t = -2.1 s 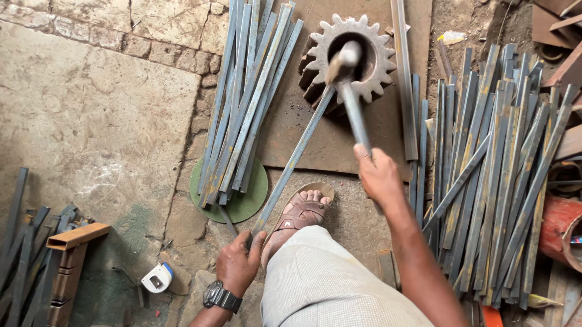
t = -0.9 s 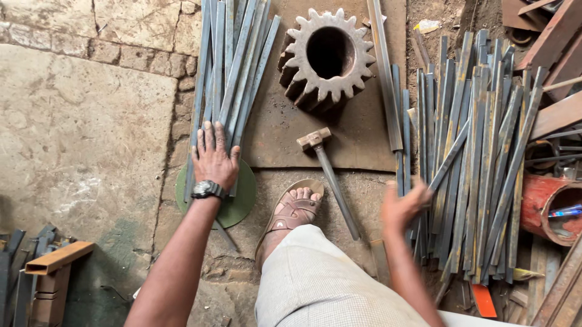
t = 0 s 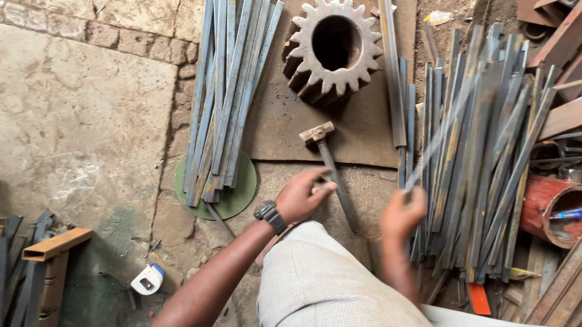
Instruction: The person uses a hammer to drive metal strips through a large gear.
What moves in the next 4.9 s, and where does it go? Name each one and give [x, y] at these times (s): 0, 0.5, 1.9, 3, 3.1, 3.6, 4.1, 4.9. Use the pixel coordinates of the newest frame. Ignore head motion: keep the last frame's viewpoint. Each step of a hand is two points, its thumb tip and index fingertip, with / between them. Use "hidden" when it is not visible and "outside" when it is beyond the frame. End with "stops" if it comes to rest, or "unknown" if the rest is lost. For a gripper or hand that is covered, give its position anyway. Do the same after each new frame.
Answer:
metal-handled hammer: [331, 169] [331, 169] [320, 174] [381, 42] [372, 43] [367, 89] [362, 107] [365, 99]
flat blue-grey metal strip: [440, 134] [350, 56] [346, 26] [337, 28] [336, 29] [339, 44] [353, 2] [335, 30]
left hand: [330, 182]/[324, 164] [342, 130]/[353, 149] [338, 45]/[349, 72] [321, 83]/[310, 93] [320, 88]/[312, 94] [326, 118]/[325, 112] [355, 14]/[367, 37] [334, 56]/[341, 77]
right hand: [404, 186]/[404, 187] [345, 75]/[340, 73] [319, 171]/[312, 174] [370, 77]/[398, 46] [367, 76]/[398, 45] [362, 109]/[385, 86] [356, 114]/[378, 90] [353, 140]/[374, 126]

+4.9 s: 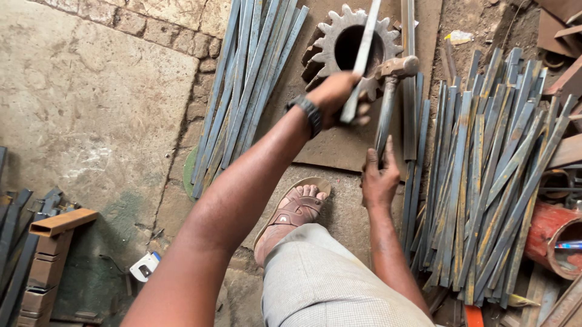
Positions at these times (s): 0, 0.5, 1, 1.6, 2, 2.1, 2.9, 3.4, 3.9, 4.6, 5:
metal-handled hammer: [386, 114] [415, 94] [402, 69] [390, 107] [369, 134] [366, 138] [383, 122] [386, 103] [374, 126] [374, 134] [374, 134]
flat blue-grey metal strip: [366, 45] [350, 71] [342, 84] [368, 64] [391, 29] [391, 27] [363, 55] [366, 51] [384, 23] [389, 24] [390, 21]
left hand: [359, 70]/[363, 90] [319, 136]/[320, 157] [301, 166]/[301, 184] [340, 122]/[340, 141] [389, 43]/[398, 57] [389, 37]/[396, 52] [340, 106]/[343, 121] [343, 101]/[337, 117] [382, 27]/[393, 47] [383, 29]/[405, 39] [363, 16]/[397, 46]
right hand: [368, 153]/[388, 141] [394, 146]/[421, 124] [390, 115]/[413, 90] [383, 142]/[399, 127] [361, 134]/[383, 117] [355, 141]/[372, 126] [374, 155]/[364, 170] [373, 134]/[367, 155] [368, 135]/[364, 159] [365, 137]/[359, 157] [365, 138]/[359, 157]

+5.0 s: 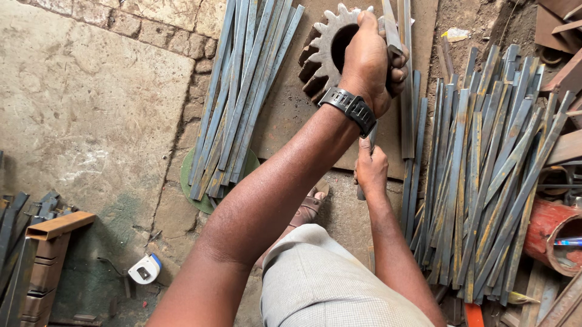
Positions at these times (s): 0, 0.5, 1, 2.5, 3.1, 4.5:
metal-handled hammer: [373, 133] [377, 121] [430, 103] [382, 125] [380, 126] [425, 66]
flat blue-grey metal strip: [389, 18] [382, 43] [359, 47] [384, 18] [383, 20] [335, 101]
left hand: [362, 12]/[396, 44] [370, 51]/[384, 73] [339, 80]/[335, 109] [372, 21]/[406, 30] [377, 19]/[396, 35] [294, 175]/[292, 192]
right hand: [364, 136]/[358, 155] [366, 140]/[361, 156] [401, 148]/[386, 158] [376, 134]/[368, 159] [374, 136]/[365, 158] [403, 126]/[389, 135]

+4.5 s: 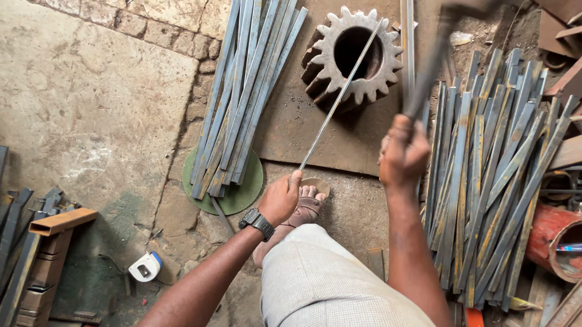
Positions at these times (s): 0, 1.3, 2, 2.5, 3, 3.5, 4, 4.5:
metal-handled hammer: [433, 64] [395, 110] [458, 45] [391, 53] [405, 81] [401, 85] [409, 107] [365, 99]
flat blue-grey metal strip: [339, 98] [384, 28] [331, 100] [332, 99] [372, 40] [249, 59] [302, 133] [293, 149]
left hand: [297, 172]/[294, 188] [374, 15]/[390, 35] [288, 178]/[289, 197] [289, 173]/[289, 192] [370, 89]/[372, 67] [246, 74]/[250, 91] [262, 197]/[258, 210] [256, 213]/[252, 228]
right hand: [409, 124]/[394, 134] [381, 134]/[374, 156] [429, 77]/[413, 91] [388, 75]/[381, 95] [403, 114]/[394, 134] [396, 115]/[386, 134] [402, 154]/[388, 166] [371, 132]/[363, 150]

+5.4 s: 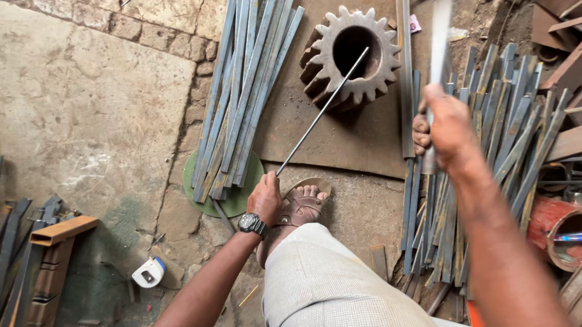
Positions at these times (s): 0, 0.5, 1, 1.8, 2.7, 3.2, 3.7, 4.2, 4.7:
metal-handled hammer: [438, 55] [447, 51] [381, 163] [354, 180] [353, 173] [359, 175] [357, 108] [361, 112] [376, 120]
flat blue-grey metal strip: [320, 114] [319, 119] [312, 122] [239, 95] hidden hidden hidden hidden hidden
flat blue-grey metal strip: [458, 169] [458, 169] [458, 169] [453, 167] [340, 96] [296, 166] [290, 171] [289, 172] [302, 150]
left hand: [277, 181]/[274, 180] [271, 186]/[271, 182] [275, 186]/[272, 187] [249, 137]/[226, 116] [292, 178]/[291, 194] [246, 246]/[242, 267] [243, 254]/[242, 272] [244, 256]/[242, 273] [256, 234]/[254, 246]
right hand: [430, 88]/[421, 109] [445, 87]/[438, 100] [376, 201]/[379, 203] [439, 214]/[456, 205] [337, 153]/[342, 148] [358, 200]/[363, 213] [361, 131]/[362, 154] [365, 137]/[365, 162] [377, 145]/[371, 166]

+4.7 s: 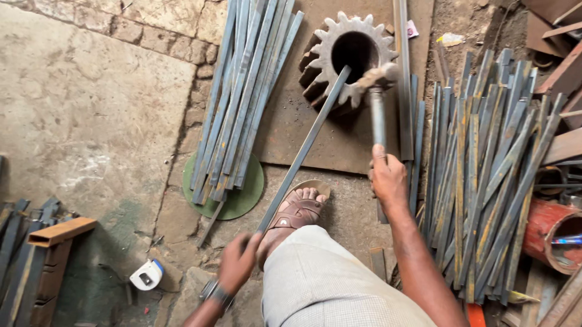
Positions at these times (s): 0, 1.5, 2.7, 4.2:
metal-handled hammer: [377, 123] [414, 102] [385, 101] [411, 77]
flat blue-grey metal strip: [303, 153] [360, 53] [350, 67] [357, 67]
left hand: [257, 236]/[255, 248] [332, 92]/[326, 116] [325, 119]/[332, 142] [321, 137]/[316, 156]
right hand: [378, 147]/[372, 168] [403, 147]/[388, 161] [384, 133]/[381, 152] [407, 139]/[394, 141]

